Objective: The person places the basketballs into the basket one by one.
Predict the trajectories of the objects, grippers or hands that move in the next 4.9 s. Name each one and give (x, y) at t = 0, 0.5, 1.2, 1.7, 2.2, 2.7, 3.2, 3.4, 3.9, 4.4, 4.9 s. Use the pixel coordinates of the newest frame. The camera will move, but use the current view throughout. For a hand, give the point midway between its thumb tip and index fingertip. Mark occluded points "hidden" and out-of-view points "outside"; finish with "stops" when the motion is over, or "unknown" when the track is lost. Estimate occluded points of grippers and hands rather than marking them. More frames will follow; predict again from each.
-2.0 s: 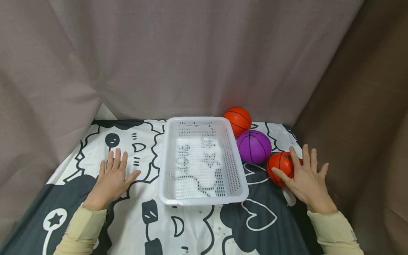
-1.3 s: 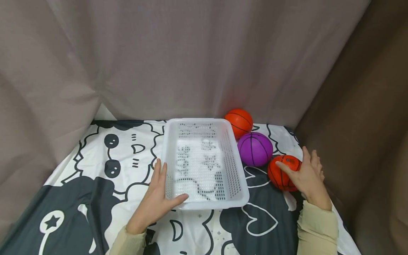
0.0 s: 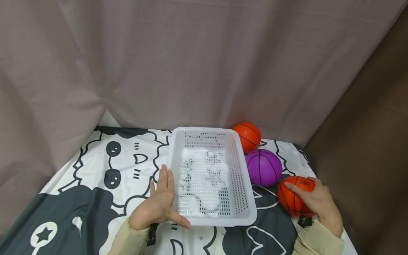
orange mini basketball: (297, 196) (299, 196) (292, 191) (282, 179) (265, 170) (244, 174) (231, 180) (229, 181) (226, 190) (225, 196) (224, 196)
right hand: (308, 179) (310, 179) (301, 175) (290, 165) (272, 161) (248, 165) (234, 172) (233, 173) (230, 182) (229, 189) (228, 191)

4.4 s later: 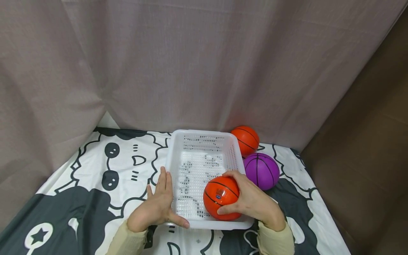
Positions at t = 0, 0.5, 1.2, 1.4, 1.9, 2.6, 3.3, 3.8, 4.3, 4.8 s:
purple mini basketball: (261, 171) (261, 171) (261, 171) (261, 171) (261, 171) (261, 171) (260, 172) (261, 171) (271, 163) (267, 153)
right hand: (227, 192) (226, 194) (229, 192) (230, 189) (270, 165) (280, 170) (274, 168) (274, 166) (286, 160) (281, 154)

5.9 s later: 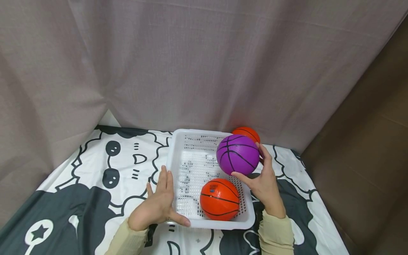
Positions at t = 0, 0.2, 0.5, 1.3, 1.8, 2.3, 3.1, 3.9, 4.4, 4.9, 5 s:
purple mini basketball: (238, 156) (233, 158) (228, 160) (215, 171) stops
right hand: (252, 159) (245, 161) (240, 163) (240, 167) (249, 164) (263, 161) (276, 141) (266, 138) (262, 139) stops

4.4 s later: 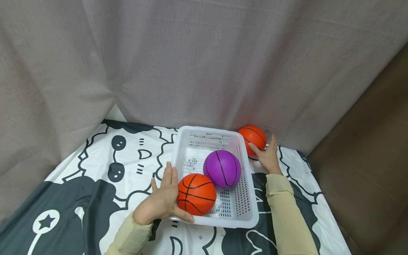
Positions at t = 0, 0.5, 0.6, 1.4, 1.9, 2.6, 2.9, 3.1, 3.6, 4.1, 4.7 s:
orange mini basketball: (252, 140) (252, 141) (252, 141) (258, 145) (270, 148) (268, 152) (266, 158) (263, 160) (253, 162) (247, 158) (241, 153)
right hand: (268, 139) (266, 138) (266, 139) (272, 144) (285, 147) (283, 149) (279, 154) (275, 157) (263, 161) (259, 160) (260, 159)

